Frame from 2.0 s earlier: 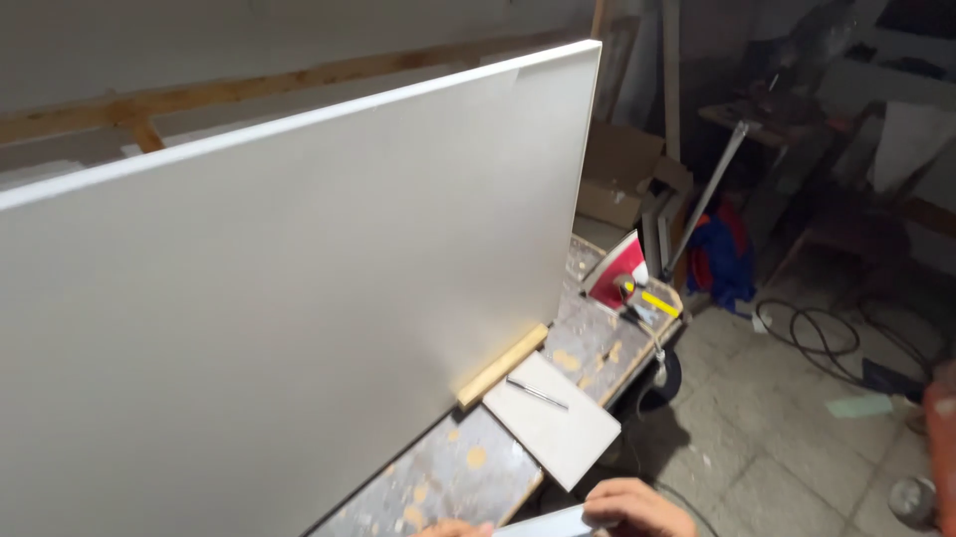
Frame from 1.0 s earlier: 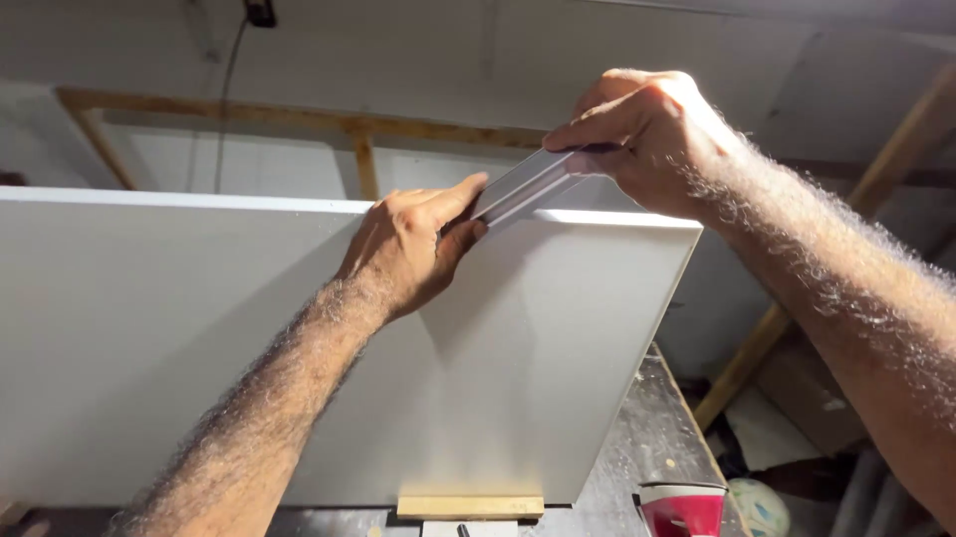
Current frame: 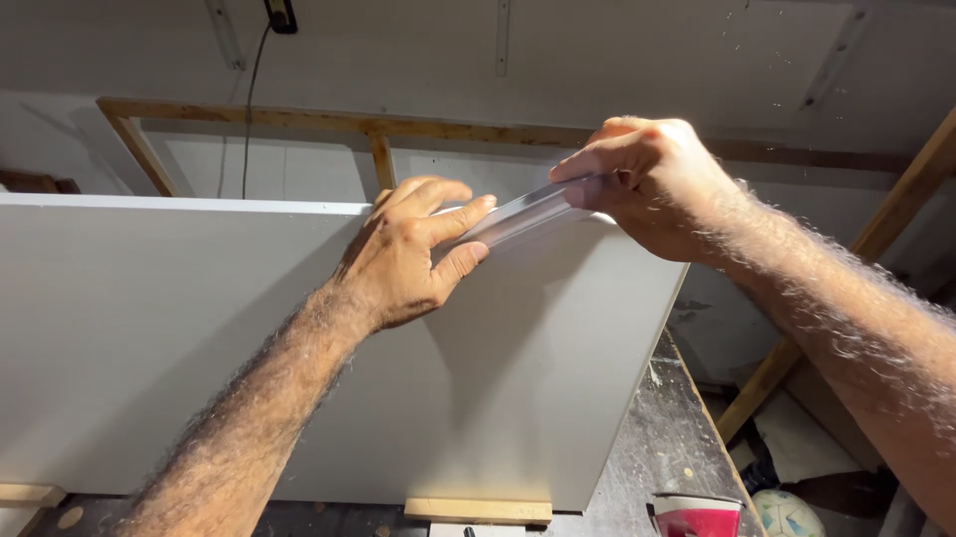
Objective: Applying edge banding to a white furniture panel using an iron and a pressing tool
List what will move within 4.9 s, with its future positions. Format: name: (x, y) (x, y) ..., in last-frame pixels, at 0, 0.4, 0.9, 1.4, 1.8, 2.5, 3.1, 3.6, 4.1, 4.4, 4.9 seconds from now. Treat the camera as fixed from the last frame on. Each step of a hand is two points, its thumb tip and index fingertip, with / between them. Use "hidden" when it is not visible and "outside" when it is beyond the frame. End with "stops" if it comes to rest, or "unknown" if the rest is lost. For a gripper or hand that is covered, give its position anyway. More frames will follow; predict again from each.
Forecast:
short aluminum profile tool: (523, 215) (458, 193) (521, 180) (531, 191) (535, 212) (531, 203) (540, 233) (573, 224) (619, 204) (618, 233) (638, 221)
left hand: (480, 248)/(492, 207) (464, 222)/(431, 166) (466, 219)/(474, 198) (497, 235)/(494, 222) (489, 248)/(501, 226) (491, 247)/(490, 223) (490, 274)/(493, 256) (531, 262)/(546, 226) (578, 249)/(580, 218) (576, 272)/(561, 268) (607, 260)/(621, 236)
right hand: (566, 193)/(555, 181) (518, 218)/(499, 171) (573, 144)/(544, 132) (578, 137)/(537, 146) (600, 166)/(561, 172) (582, 156)/(547, 160) (590, 204)/(554, 206) (665, 188)/(599, 188) (674, 167)/(647, 172) (697, 203)/(647, 210) (729, 182)/(673, 193)

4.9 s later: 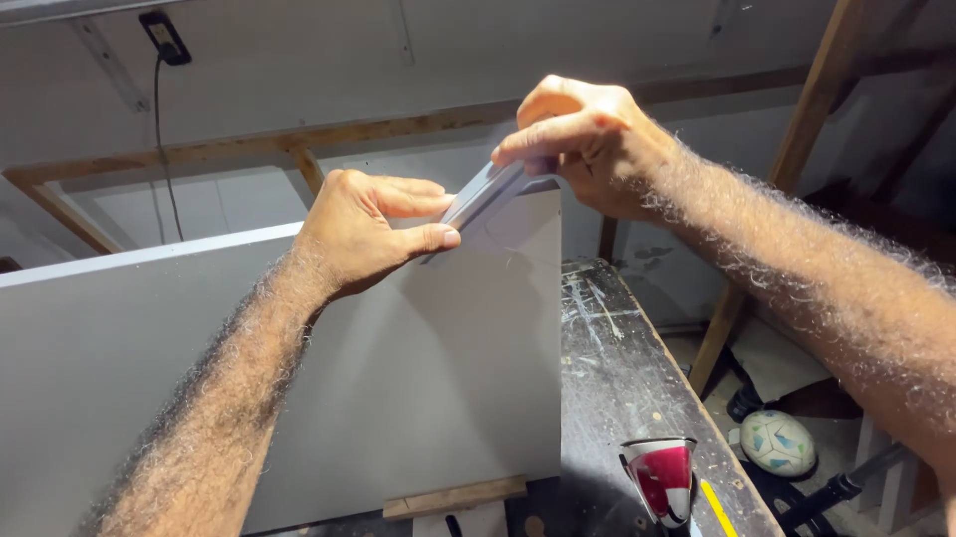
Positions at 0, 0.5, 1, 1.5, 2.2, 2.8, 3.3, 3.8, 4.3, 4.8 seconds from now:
short aluminum profile tool: (478, 195) (464, 183) (484, 219) (512, 194) (507, 199) (494, 169) (506, 178) (524, 299) outside outside
red and white clothes iron: (660, 479) (660, 479) (660, 479) (660, 479) (660, 479) (660, 479) (660, 479) (660, 479) (660, 479) (680, 483)
left hand: (458, 239)/(468, 213) (445, 240)/(442, 187) (458, 262)/(467, 234) (489, 238)/(501, 205) (486, 241)/(488, 199) (489, 157)/(447, 122) (502, 154)/(469, 149) (515, 187)/(483, 160) (491, 194)/(465, 166) (480, 184)/(476, 214)
right hand: (557, 139)/(498, 161) (521, 124)/(481, 142) (565, 170)/(498, 189) (576, 153)/(530, 163) (551, 186)/(538, 177) (556, 194)/(552, 171) (578, 221)/(569, 188) (568, 327)/(567, 308) outside (675, 506)/(686, 524)

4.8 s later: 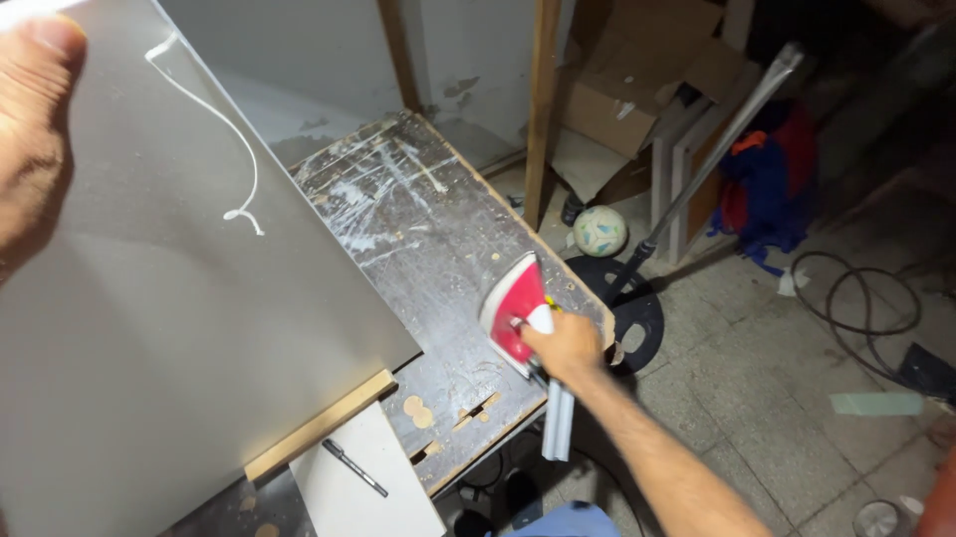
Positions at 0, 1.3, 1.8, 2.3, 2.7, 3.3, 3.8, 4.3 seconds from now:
short aluminum profile tool: (559, 410) (558, 275) (520, 240) (441, 168) (274, 14) (255, 58) (224, 42) (207, 57)
red and white clothes iron: (518, 313) (495, 213) (494, 223) stops
left hand: (54, 15)/(98, 79) (117, 68)/(0, 28) (137, 80)/(19, 29) (155, 97)/(39, 39) (4, 9)/outside outside outside/(87, 91) outside/(63, 88)
right hand: (521, 331)/(534, 340) (500, 234)/(524, 235) (547, 225)/(549, 244) unknown

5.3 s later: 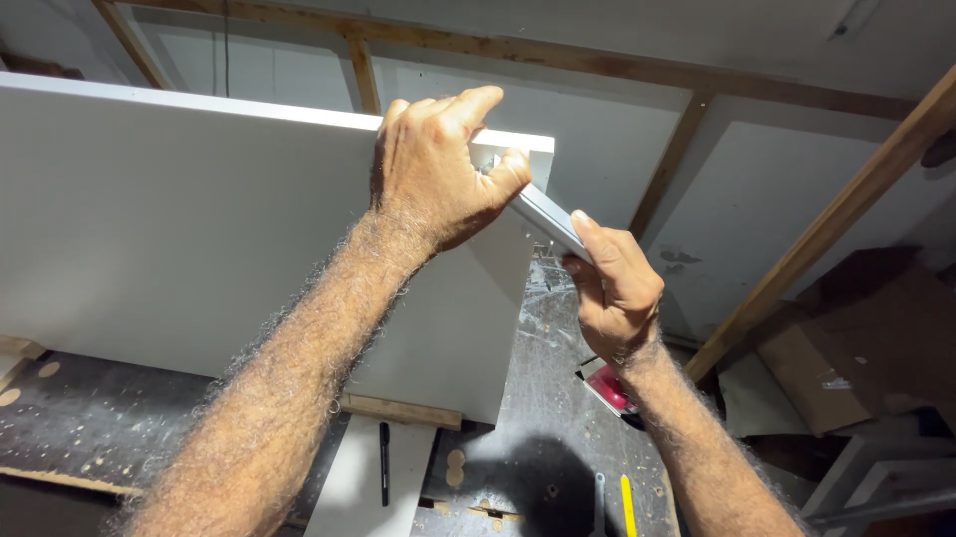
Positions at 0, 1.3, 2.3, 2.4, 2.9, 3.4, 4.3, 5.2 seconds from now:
short aluminum profile tool: (544, 213) (529, 252) (532, 281) (533, 281) (538, 277) (545, 282) (531, 276) (526, 297)
left hand: (513, 160)/(500, 113) (518, 206)/(502, 119) (513, 233)/(506, 117) (518, 234)/(504, 116) (517, 260)/(478, 241) (527, 257)/(506, 246) (510, 256)/(494, 241) (503, 277)/(486, 263)
right hand: (572, 256)/(578, 221) (552, 287)/(561, 258) (549, 314)/(561, 289) (545, 315)/(559, 289) (555, 313)/(559, 278) (566, 319)/(567, 290) (561, 316)/(557, 292) (552, 335)/(548, 311)

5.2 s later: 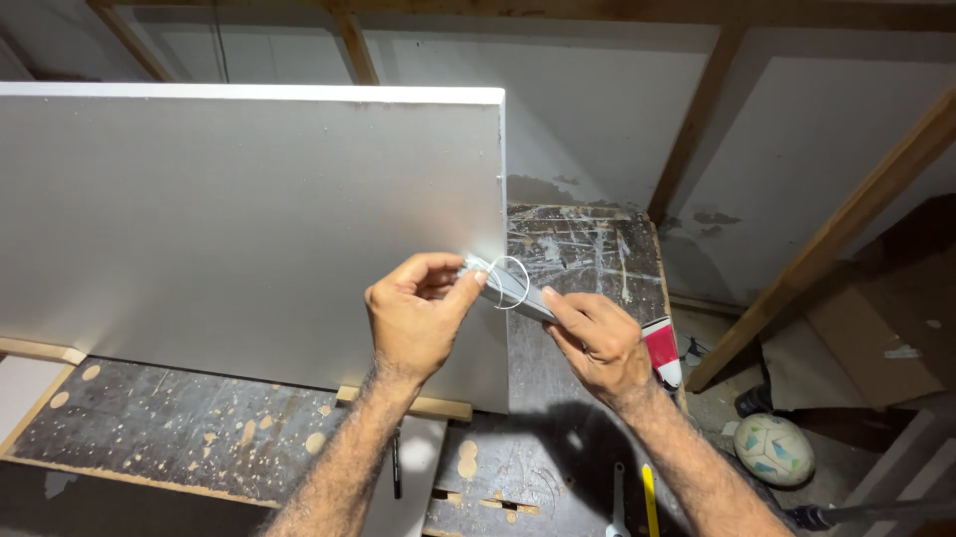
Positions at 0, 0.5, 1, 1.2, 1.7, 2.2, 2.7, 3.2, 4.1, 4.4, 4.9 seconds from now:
short aluminum profile tool: (511, 289) (497, 308) (508, 319) (483, 325) (502, 342) (527, 286) (509, 265) (474, 338) (497, 312) (490, 348) (498, 271)
left hand: (478, 271)/(460, 256) (468, 289)/(451, 274) (471, 307)/(456, 290) (455, 314)/(440, 298) (471, 338)/(456, 321) (487, 278)/(474, 260) (479, 253)/(459, 233) (442, 332)/(427, 314) (465, 314)/(445, 294) (462, 341)/(447, 326) (461, 265)/(440, 250)
right hand: (547, 326)/(540, 301) (527, 339)/(523, 315) (539, 347)/(534, 326) (521, 355)/(514, 335) (531, 365)/(524, 350) (570, 321)/(563, 300) (549, 307)/(545, 282) (513, 368)/(506, 348) (544, 335)/(534, 316) (531, 372)/(521, 353) (557, 304)/(545, 285)

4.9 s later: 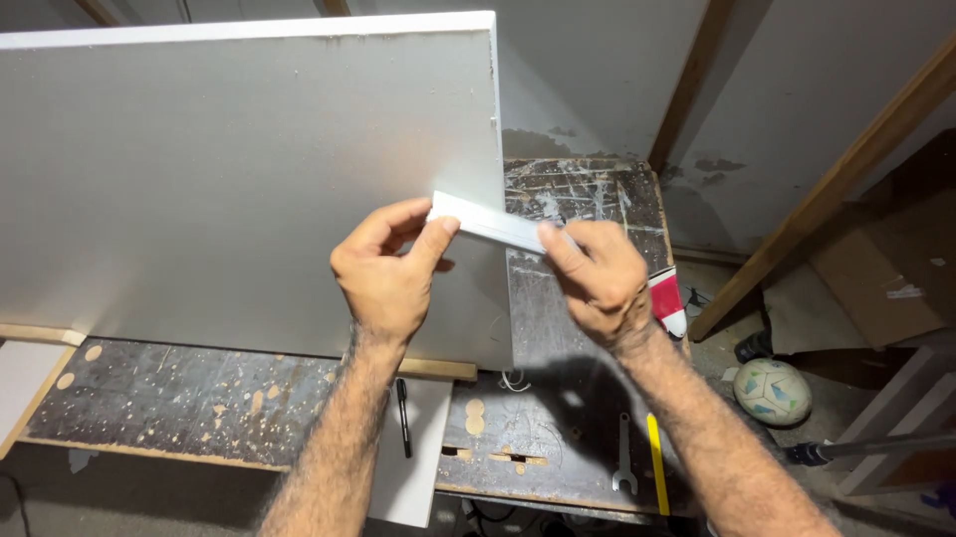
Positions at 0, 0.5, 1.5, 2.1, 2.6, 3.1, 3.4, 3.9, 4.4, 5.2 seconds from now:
short aluminum profile tool: (493, 225) (490, 255) (493, 244) (487, 309) (499, 317) (511, 327) (509, 334) (513, 344) (520, 340) (418, 453)
red and white clothes iron: (666, 300) (666, 300) (666, 300) (666, 300) (666, 300) (666, 300) (666, 300) (666, 300) (666, 300) (643, 303)
left hand: (454, 220)/(430, 206) (453, 248)/(436, 235) (451, 240)/(440, 234) (462, 305)/(450, 300) (474, 316)/(465, 311) (483, 325)/(476, 323) (481, 330)/(475, 327) (486, 343)/(480, 340) (496, 336)/(490, 333) (372, 459)/(365, 456)
right hand: (557, 257)/(543, 237) (546, 288)/(533, 265) (548, 270)/(533, 248) (532, 333)/(521, 314) (537, 340)/(527, 322) (542, 346)/(536, 329) (536, 352)/(530, 333) (537, 358)/(531, 340) (538, 359)/(536, 340) (654, 330)/(688, 321)

